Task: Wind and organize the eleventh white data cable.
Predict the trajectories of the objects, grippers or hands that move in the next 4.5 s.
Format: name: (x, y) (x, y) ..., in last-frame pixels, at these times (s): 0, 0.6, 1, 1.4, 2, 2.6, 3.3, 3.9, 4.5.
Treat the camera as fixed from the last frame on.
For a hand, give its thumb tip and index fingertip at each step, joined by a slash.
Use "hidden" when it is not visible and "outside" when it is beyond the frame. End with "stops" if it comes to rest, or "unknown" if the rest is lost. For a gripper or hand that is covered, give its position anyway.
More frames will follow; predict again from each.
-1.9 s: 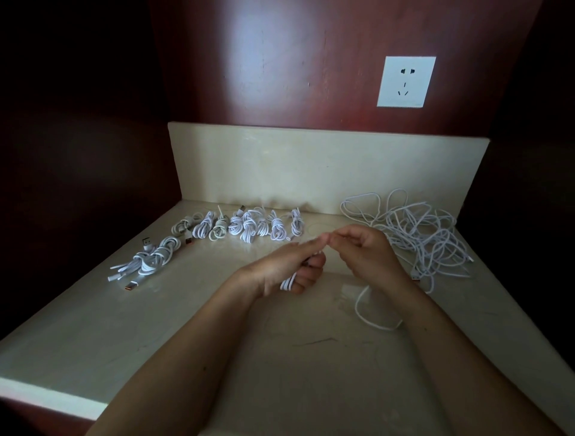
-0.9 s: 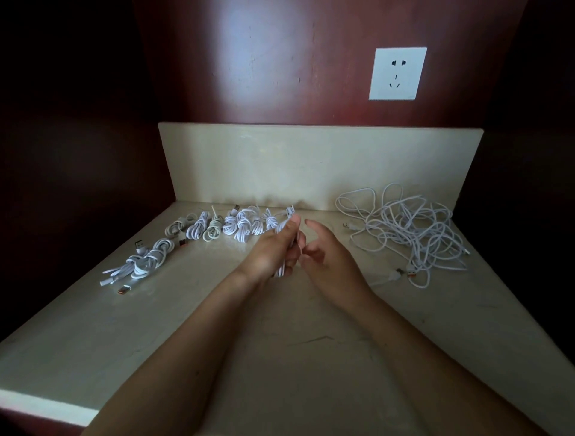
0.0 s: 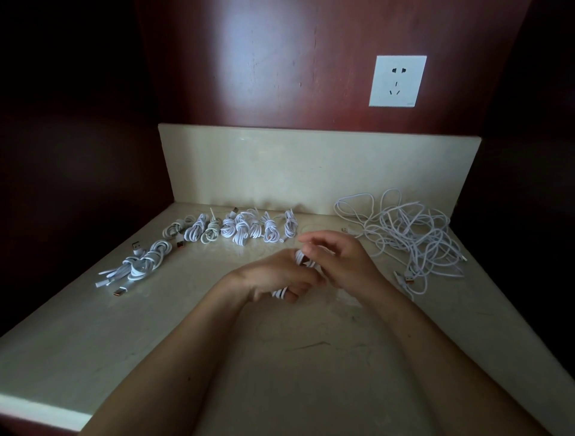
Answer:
white data cable: (299, 266) (309, 251) (315, 238) (299, 241) (299, 259) (284, 241) (300, 261) (288, 257) (286, 240)
left hand: (320, 281)/(318, 274) (321, 264)/(326, 263) (325, 245)/(309, 233) (288, 213)/(277, 237) (294, 233)/(279, 252) (274, 212)/(263, 239) (294, 220)/(284, 251) (287, 227)/(272, 250) (264, 207)/(267, 233)
right hand: (306, 246)/(299, 239) (310, 232)/(309, 233) (324, 219)/(326, 221) (306, 223)/(308, 239) (301, 231)/(303, 248) (278, 263)/(276, 278) (304, 241)/(299, 247) (284, 260)/(285, 262) (281, 260)/(289, 270)

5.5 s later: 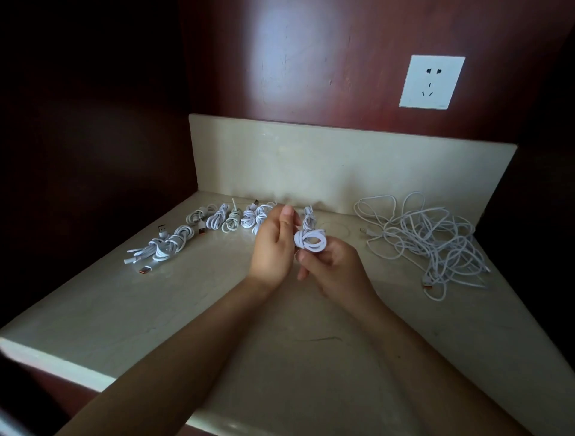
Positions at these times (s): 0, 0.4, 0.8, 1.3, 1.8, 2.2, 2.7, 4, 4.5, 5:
white data cable: (309, 239) (333, 229) (320, 259) (315, 243) (321, 217) (309, 215) (321, 249) (323, 250) (318, 250) (314, 249)
left hand: (288, 205)/(296, 226) (320, 218)/(326, 251) (329, 256)/(336, 259) (313, 217)/(328, 248) (312, 218)/(320, 212) (299, 210)/(308, 206) (314, 230)/(305, 242) (322, 238)/(328, 243) (321, 237)/(320, 236) (316, 231)/(319, 231)
right hand: (302, 252)/(298, 258) (323, 232)/(322, 252) (326, 237)/(318, 236) (329, 239)/(322, 247) (336, 231)/(330, 235) (315, 247)/(312, 248) (322, 230)/(326, 237) (327, 239)/(318, 244) (325, 244)/(333, 245) (332, 238)/(322, 233)

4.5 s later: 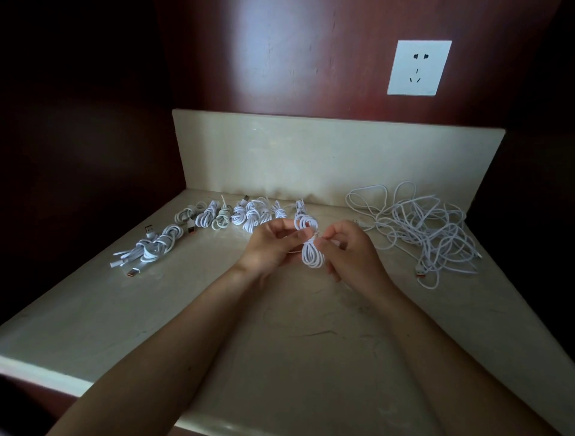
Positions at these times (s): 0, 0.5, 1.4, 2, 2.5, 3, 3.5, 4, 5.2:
white data cable: (310, 244) (306, 243) (308, 256) (310, 244) (305, 249) (316, 232) (319, 235) (316, 230) (188, 240)
left hand: (312, 230)/(312, 229) (307, 225)/(311, 224) (314, 250)/(319, 239) (314, 230)/(312, 227) (315, 244)/(309, 234) (315, 238)/(324, 228) (325, 247)/(328, 225) (316, 231)/(326, 220) (192, 255)/(189, 239)
right hand: (317, 238)/(325, 238) (324, 231)/(313, 226) (314, 258)/(325, 239) (322, 231)/(321, 225) (319, 240)/(315, 239) (322, 237)/(330, 221) (324, 236)/(332, 231) (322, 225)/(324, 240) (215, 238)/(210, 228)

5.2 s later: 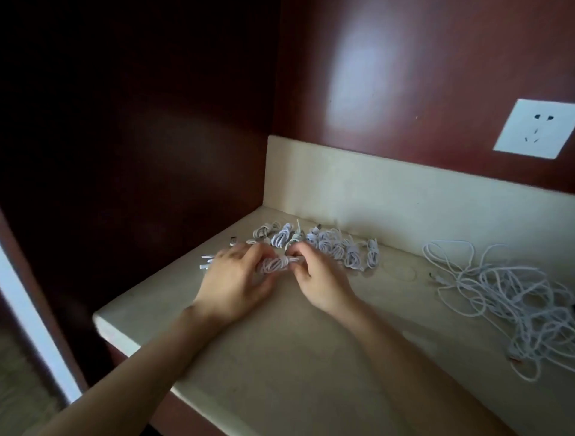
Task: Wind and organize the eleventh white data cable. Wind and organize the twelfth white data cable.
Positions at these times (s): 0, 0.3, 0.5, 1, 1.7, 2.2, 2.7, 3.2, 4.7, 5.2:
white data cable: (279, 263) (257, 257) (256, 259) (265, 268) stops
white data cable: hidden hidden hidden hidden (479, 277) (470, 282) (466, 291) (456, 283) (389, 265) (362, 263)
left hand: (273, 276)/(272, 259) (254, 265)/(249, 258) (256, 266)/(243, 264) (279, 275)/(278, 267) (440, 305)/(453, 287) (441, 293)/(446, 281) (419, 295)/(420, 289) (412, 276)/(411, 300) (382, 252)/(386, 275) (347, 234)/(354, 236)
right hand: (291, 263)/(288, 252) (275, 254)/(267, 245) (270, 256)/(260, 249) (292, 282)/(286, 266) (472, 329)/(464, 308) (479, 325)/(475, 303) (480, 330)/(479, 299) (420, 307)/(414, 279) (419, 273)/(408, 268) (380, 290)/(373, 291)

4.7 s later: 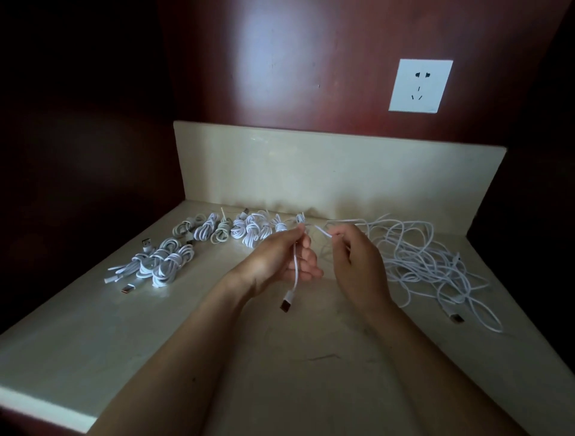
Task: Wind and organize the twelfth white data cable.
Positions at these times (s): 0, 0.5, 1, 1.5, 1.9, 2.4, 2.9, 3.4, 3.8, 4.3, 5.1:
white data cable: (310, 236) (284, 238) (264, 245) (298, 254) (302, 273) (286, 242) (256, 251) (292, 267) (303, 249) (294, 226) (255, 234)
left hand: (302, 224)/(308, 246) (267, 212)/(272, 213) (242, 215)/(253, 209) (294, 238)/(308, 254) (319, 237)/(312, 267) (270, 215)/(295, 225) (228, 210)/(240, 227) (302, 238)/(301, 269) (315, 245)/(307, 269) (294, 213)/(311, 222) (244, 206)/(252, 216)
right hand: (339, 237)/(329, 234) (306, 261)/(300, 264) (307, 268)/(312, 279) (305, 250)/(315, 249) (322, 245)/(315, 242) (304, 260)/(304, 261) (295, 268)/(292, 272) (301, 254)/(317, 259) (322, 250)/(319, 243) (323, 254)/(321, 242) (309, 264)/(310, 269)

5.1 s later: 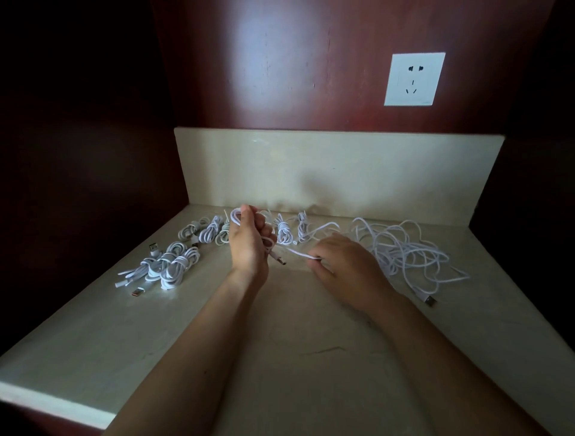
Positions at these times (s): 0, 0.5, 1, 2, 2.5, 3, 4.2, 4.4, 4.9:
white data cable: (257, 234) (308, 247) (290, 220) (296, 225) (291, 220) (311, 233) (310, 225) (294, 211) (289, 205)
tangled white cables: (401, 254) (407, 259) (386, 251) (363, 265) (351, 258) (337, 276) (327, 283) (325, 276) (370, 229)
left hand: (246, 207)/(253, 216) (328, 253)/(306, 265) (299, 208)/(297, 216) (314, 220)/(313, 233) (304, 215)/(299, 231) (329, 235)/(309, 250) (332, 234)/(325, 242) (309, 211)/(305, 228) (305, 199)/(310, 216)
right hand: (311, 261)/(312, 265) (345, 256)/(343, 253) (356, 235)/(354, 234) (327, 241)/(329, 247) (352, 230)/(351, 242) (338, 239)/(337, 246) (330, 243)/(329, 250) (330, 244)/(338, 255) (370, 226)/(376, 227)

